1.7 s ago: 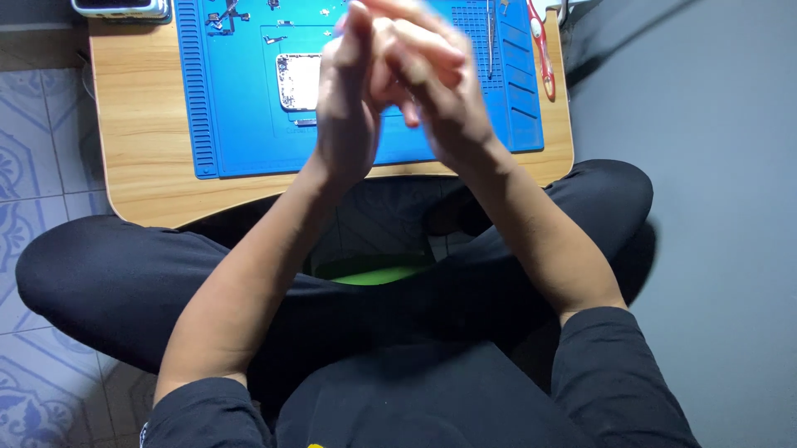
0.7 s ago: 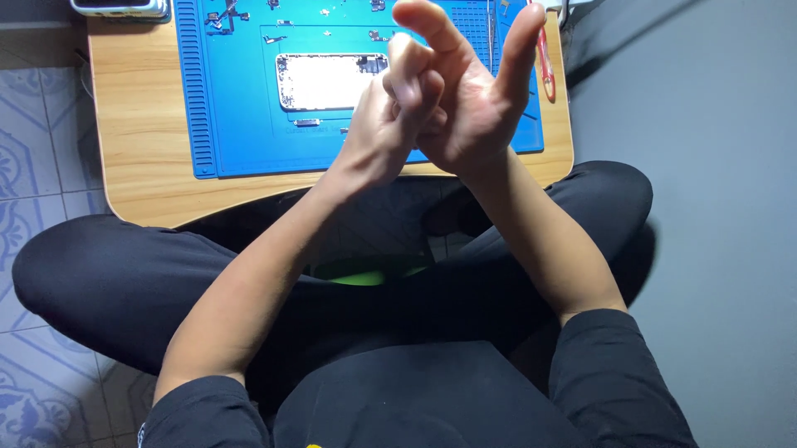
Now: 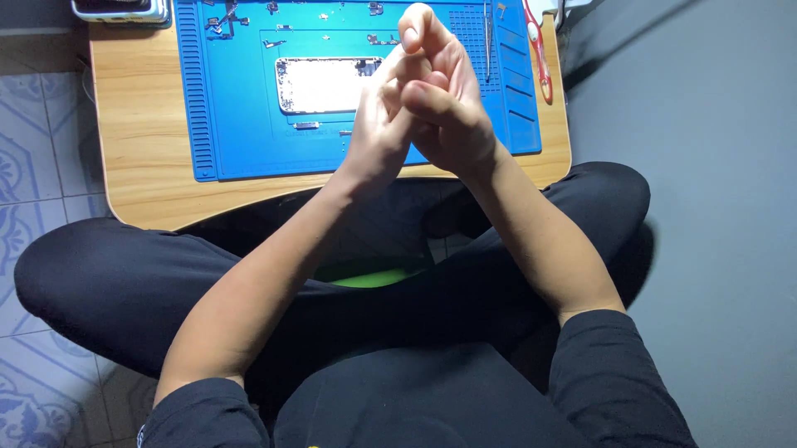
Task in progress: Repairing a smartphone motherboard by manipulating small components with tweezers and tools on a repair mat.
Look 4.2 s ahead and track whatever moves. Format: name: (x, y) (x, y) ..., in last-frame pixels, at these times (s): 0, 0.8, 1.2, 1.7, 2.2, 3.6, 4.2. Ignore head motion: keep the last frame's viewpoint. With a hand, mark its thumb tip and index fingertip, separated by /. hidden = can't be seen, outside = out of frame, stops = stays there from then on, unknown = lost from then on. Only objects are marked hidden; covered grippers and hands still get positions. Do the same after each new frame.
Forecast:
left hand: (433, 89)/(449, 58) (436, 86)/(440, 65) (425, 99)/(443, 47) (444, 92)/(453, 70) (382, 29)/outside (416, 113)/(439, 158) (475, 111)/(461, 86)
right hand: (412, 96)/(408, 54) (394, 91)/(427, 97) (423, 30)/(407, 15) (395, 70)/(412, 3) (468, 44)/(442, 49) (469, 109)/(361, 113) (422, 112)/(356, 65)

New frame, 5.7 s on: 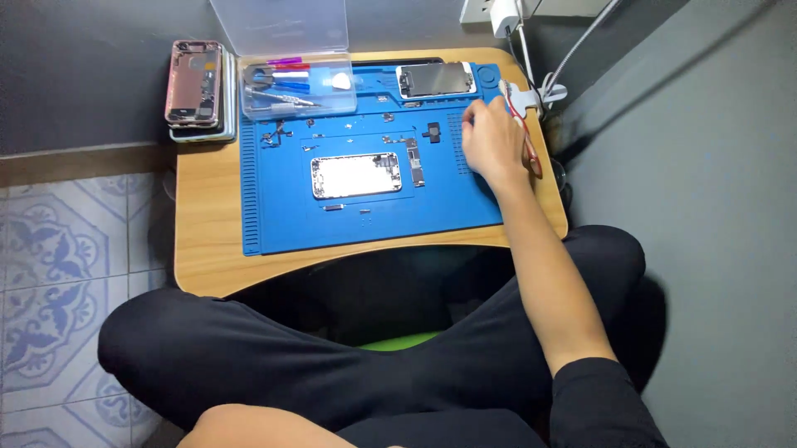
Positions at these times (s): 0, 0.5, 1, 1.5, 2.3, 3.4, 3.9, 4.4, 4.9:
metal tweezers: hidden hidden (423, 161) (425, 159) (413, 165) (389, 188) (400, 177) (428, 158) (451, 135)
right hand: (466, 123)/(469, 121) (476, 123)/(475, 113) (432, 152)/(434, 131) (408, 173)/(409, 169) (398, 177)/(400, 178) (375, 196)/(375, 195) (380, 185)/(380, 184) (404, 161)/(407, 156) (423, 139)/(429, 135)

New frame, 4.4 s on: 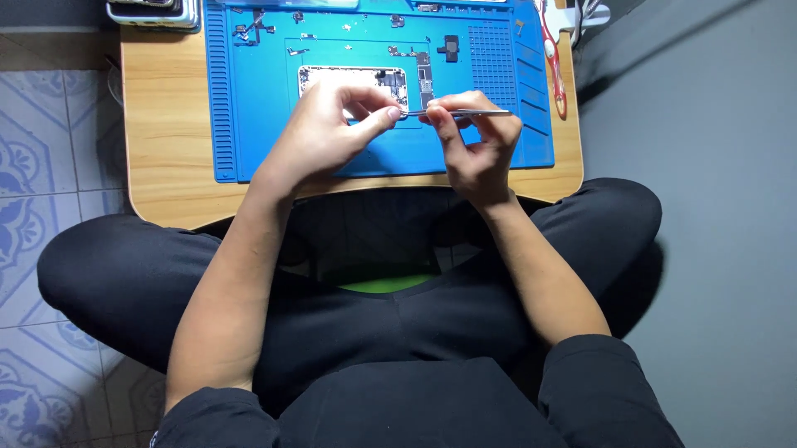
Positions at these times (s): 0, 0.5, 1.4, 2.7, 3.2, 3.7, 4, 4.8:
metal tweezers: (461, 113) (501, 87) (481, 98) (464, 101) (462, 101) (458, 96) (460, 90) (457, 88)
left hand: (398, 116)/(397, 112) (398, 95)/(402, 93) (403, 92)/(405, 91) (402, 97)/(405, 90) (402, 92)/(404, 90) (397, 90)/(401, 87) (394, 94)/(400, 88) (389, 87)/(398, 91)
right hand: (426, 112)/(430, 107) (460, 89)/(466, 83) (433, 96)/(445, 87) (419, 101)/(431, 95) (416, 100)/(428, 94) (416, 96)/(425, 92) (418, 91)/(426, 87) (416, 92)/(423, 84)

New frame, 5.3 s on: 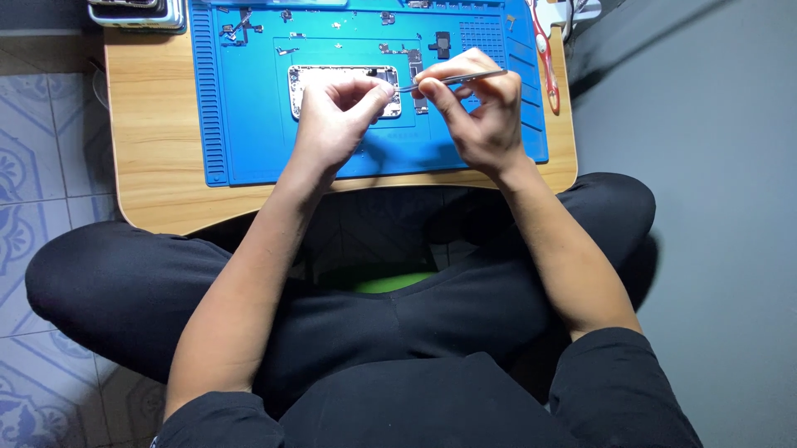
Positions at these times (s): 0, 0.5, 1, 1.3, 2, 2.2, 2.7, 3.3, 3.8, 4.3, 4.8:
metal tweezers: (456, 80) (447, 56) (428, 65) (423, 63) (423, 68) (423, 66) (423, 66) (422, 67) (421, 74) (421, 74) (494, 38)
left hand: (388, 91)/(394, 94) (384, 98)/(377, 76) (384, 103)/(374, 83) (387, 104)/(376, 86) (390, 108)/(379, 89) stops
right hand: (418, 84)/(418, 82) (429, 62)/(429, 68) (414, 69)/(419, 74) (404, 74)/(411, 77) (399, 79)/(407, 81) (399, 78)/(407, 81) (400, 78)/(407, 80) (400, 80)/(408, 80) (400, 87)/(407, 82) (403, 87)/(407, 83) (468, 25)/(471, 5)

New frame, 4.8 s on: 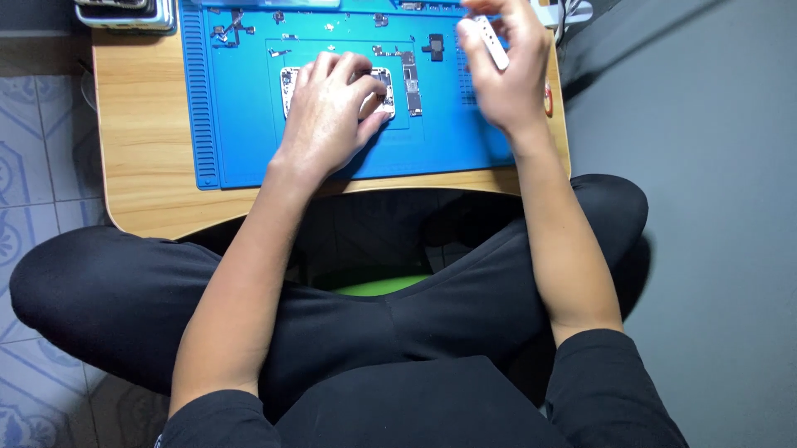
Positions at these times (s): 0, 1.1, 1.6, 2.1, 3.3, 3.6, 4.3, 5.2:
blue precision screwdriver: hidden hidden hidden hidden outside (419, 60) (405, 70) (406, 64)
right hand: (464, 27)/(468, 7) (499, 54)/(495, 31) (502, 55)/(500, 30) (455, 33)/(453, 29) outside (419, 60)/(422, 40) (405, 89)/(401, 41) (394, 81)/(415, 35)

